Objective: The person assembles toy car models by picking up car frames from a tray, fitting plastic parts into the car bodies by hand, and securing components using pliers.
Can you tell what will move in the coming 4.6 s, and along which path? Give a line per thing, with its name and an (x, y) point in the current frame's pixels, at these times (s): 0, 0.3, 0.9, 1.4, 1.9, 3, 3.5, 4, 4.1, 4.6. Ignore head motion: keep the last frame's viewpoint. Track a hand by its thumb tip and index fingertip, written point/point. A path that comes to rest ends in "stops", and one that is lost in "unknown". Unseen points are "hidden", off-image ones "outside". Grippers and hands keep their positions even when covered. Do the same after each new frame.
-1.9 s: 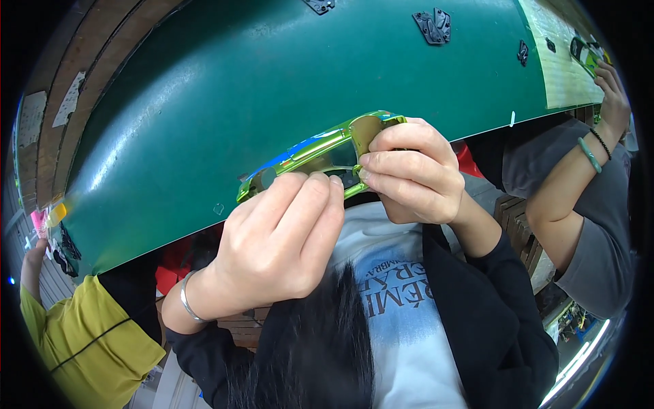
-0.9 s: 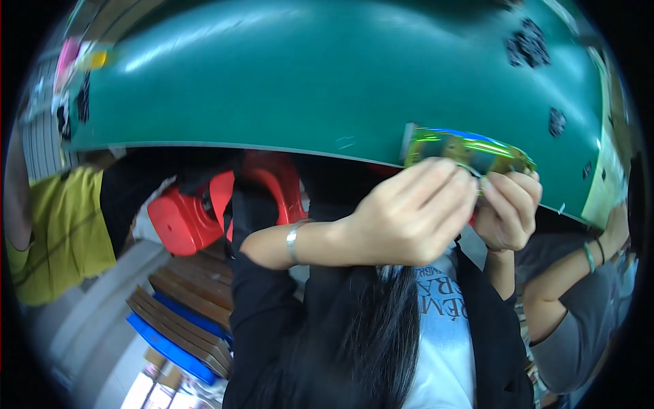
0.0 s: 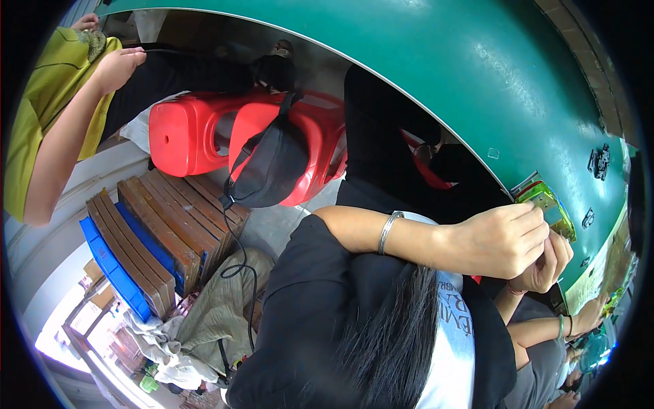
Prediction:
green toy car body: (545, 210) (546, 210) (545, 204) (536, 174) (565, 220) (540, 207) (556, 199) (550, 196) stops
black waist bag: (271, 164) (271, 164) (287, 163) (285, 159) (285, 159) (285, 159) (285, 159) (285, 159) (285, 159) hidden
left hand: (524, 257)/(536, 239) (282, 96)/(270, 91) (249, 152)/(241, 161) (553, 252)/(556, 226) (538, 239)/(543, 224) (519, 227)/(532, 223) (538, 227)/(540, 216) (534, 234)/(544, 225) (524, 220)/(537, 214) (529, 212)/(540, 208)
right hand: (535, 235)/(545, 235) (541, 234)/(549, 235) (543, 232)/(548, 231) (540, 233)/(551, 233) (542, 236)/(549, 233) (530, 237)/(539, 229) (544, 225)/(548, 220) (535, 230)/(545, 221) (536, 228)/(542, 218) (533, 227)/(542, 216)

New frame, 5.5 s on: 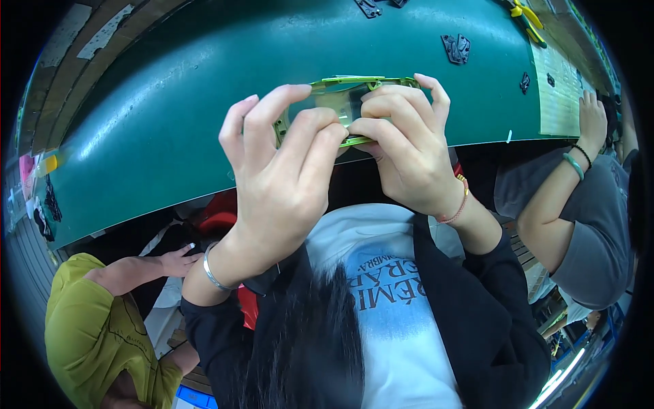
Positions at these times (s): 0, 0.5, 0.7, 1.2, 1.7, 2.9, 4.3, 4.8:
green toy car body: (342, 107) (342, 104) (339, 106) (337, 105) (336, 124) (337, 111) (358, 97) (337, 117)
black plastic door panel: hidden hidden hidden (359, 151) (383, 175) hidden hidden hidden
black plastic door panel: hidden hidden hidden hidden hidden (368, 9) hidden (325, 95)
left hand: (332, 146)/(330, 132) (328, 146)/(331, 136) (329, 153)/(333, 143) (317, 144)/(319, 135) (334, 169)/(293, 109) (346, 8)/(364, 2) (338, 132)/(325, 130) (314, 111)/(307, 111)
right hand: (368, 140)/(355, 131) (362, 138)/(354, 130) (365, 143)/(354, 139) (369, 157)/(364, 136) (377, 188)/(372, 160) (363, 150)/(359, 132) (393, 89)/(378, 79) (357, 88)/(341, 83)

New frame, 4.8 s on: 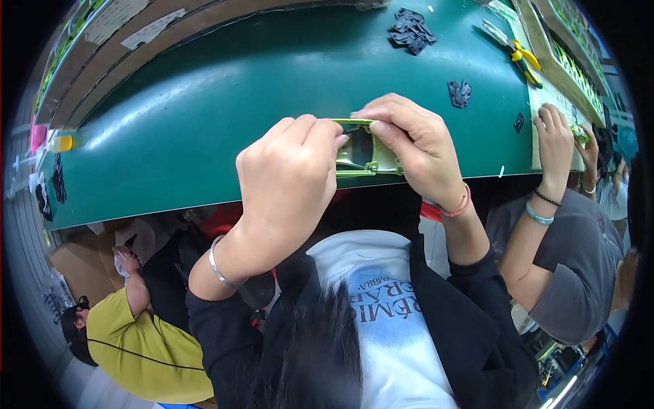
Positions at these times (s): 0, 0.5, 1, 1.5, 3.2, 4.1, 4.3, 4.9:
green toy car body: (356, 148) (358, 150) (351, 154) (351, 154) (346, 182) (351, 210) (457, 189) (430, 241)
black plastic door panel: (347, 128) (352, 129) (349, 132) (340, 131) hidden (372, 145) (386, 148) (368, 182)
left hand: (336, 140)/(332, 140) (332, 138)/(332, 137) (331, 143)/(334, 142) (340, 141)/(328, 127) (320, 163)/(326, 155) (353, 241)/(326, 160) (360, 269)/(330, 184) (354, 197)/(348, 183)
right hand: (374, 125)/(361, 119) (370, 127)/(359, 122) (364, 135)/(357, 127) (367, 132)/(362, 127) (355, 163)/(353, 155) (367, 156)/(364, 136) (391, 160)/(364, 152) (371, 208)/(346, 197)

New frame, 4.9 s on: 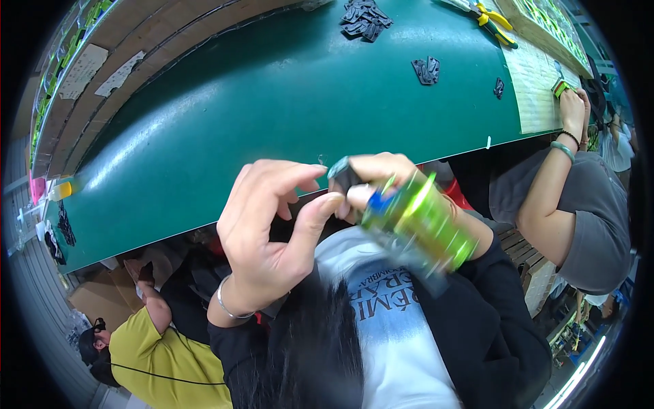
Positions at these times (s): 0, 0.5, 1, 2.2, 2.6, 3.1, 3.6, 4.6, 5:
green toy car body: (417, 225) (361, 273) (419, 178) (465, 233) (488, 231) (520, 211) (507, 215) (377, 264) (367, 297)
yellow and green pliers: (484, 17) (484, 17) (484, 17) (507, 20) (508, 45) (471, 73) (382, 144) (307, 213) (300, 241)
black plastic door panel: (343, 176) (344, 213) (355, 199) (418, 188) (456, 178) (483, 171) (467, 165) (367, 174) (355, 205)
left hand: (331, 193)/(321, 180) (336, 216)/(329, 215) (321, 195)/(322, 207) (485, 46)/(477, 29) (499, 39)/(474, 29) (448, 16)/outside (351, 186)/(358, 139) (291, 252)/(288, 188) (291, 263)/(295, 228)
right hand: (350, 200)/(325, 194) (352, 233)/(350, 228) (436, 187)/(352, 243) (431, 209)/(394, 193) (462, 199)/(432, 179) (493, 185)/(459, 191) (468, 174)/(444, 199) (372, 205)/(355, 198) (372, 237)/(354, 224)

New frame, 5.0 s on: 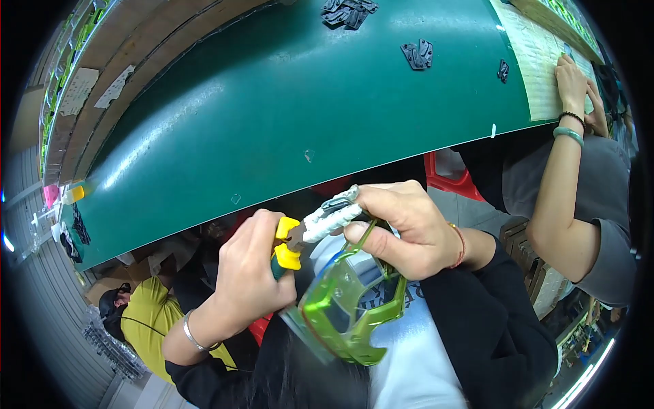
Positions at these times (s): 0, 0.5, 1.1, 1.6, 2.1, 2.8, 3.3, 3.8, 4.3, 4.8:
green toy car body: (349, 297) (349, 269) (359, 239) (421, 141) (441, 146) (464, 128) (373, 143) (319, 202) (73, 39) hidden
yellow and green pliers: (291, 237) (306, 237) (295, 224) (300, 252) (285, 240) outside stops
black plastic door panel: hidden hidden hidden (452, 188) (466, 194) hidden hidden hidden hidden hidden
black plastic door panel: (338, 202) (341, 188) (341, 170) (360, 166) (365, 178) hidden hidden hidden hidden hidden
left hand: (286, 259)/(286, 225) (300, 262)/(287, 207) (300, 262)/(293, 224) (309, 293)/(323, 276) (296, 273)/(298, 255) (445, 10)/outside (336, 182)/(351, 46) (268, 256)/(273, 246) (50, 90)/(42, 97) unknown
right hand: (356, 235)/(337, 222) (353, 224)/(332, 182) (356, 202)/(325, 144) (398, 155)/(321, 157) (476, 149)/(311, 154) (509, 135)/(459, 88) (371, 236)/(386, 120) (329, 235)/(314, 166) (359, 140)/(352, 110) (354, 130)/(350, 107)

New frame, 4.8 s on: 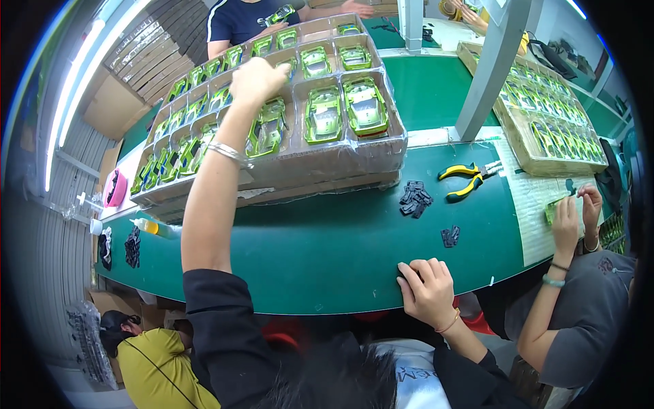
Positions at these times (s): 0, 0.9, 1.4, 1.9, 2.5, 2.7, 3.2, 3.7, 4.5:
green toy car body: hidden (253, 41) (370, 273) (348, 261) (376, 293) (394, 290) (378, 296) stops
black plastic door panel: hidden hidden (448, 237) (448, 237) (453, 245) (434, 270) (385, 304) stops
left hand: (286, 70)/(262, 73) (251, 70)/(234, 60) (361, 299)/(365, 292) (438, 245)/(428, 237) (442, 247)/(435, 240) (413, 270)/(421, 264) (363, 316)/(375, 301) (363, 318)/(372, 305) (364, 324)/(374, 309)
right hand: (404, 280)/(405, 266) (400, 283)/(401, 268) (386, 291)/(398, 270) (394, 298)/(389, 289) (400, 307)/(391, 299) (405, 307)/(399, 300) (400, 312)/(398, 309) stops

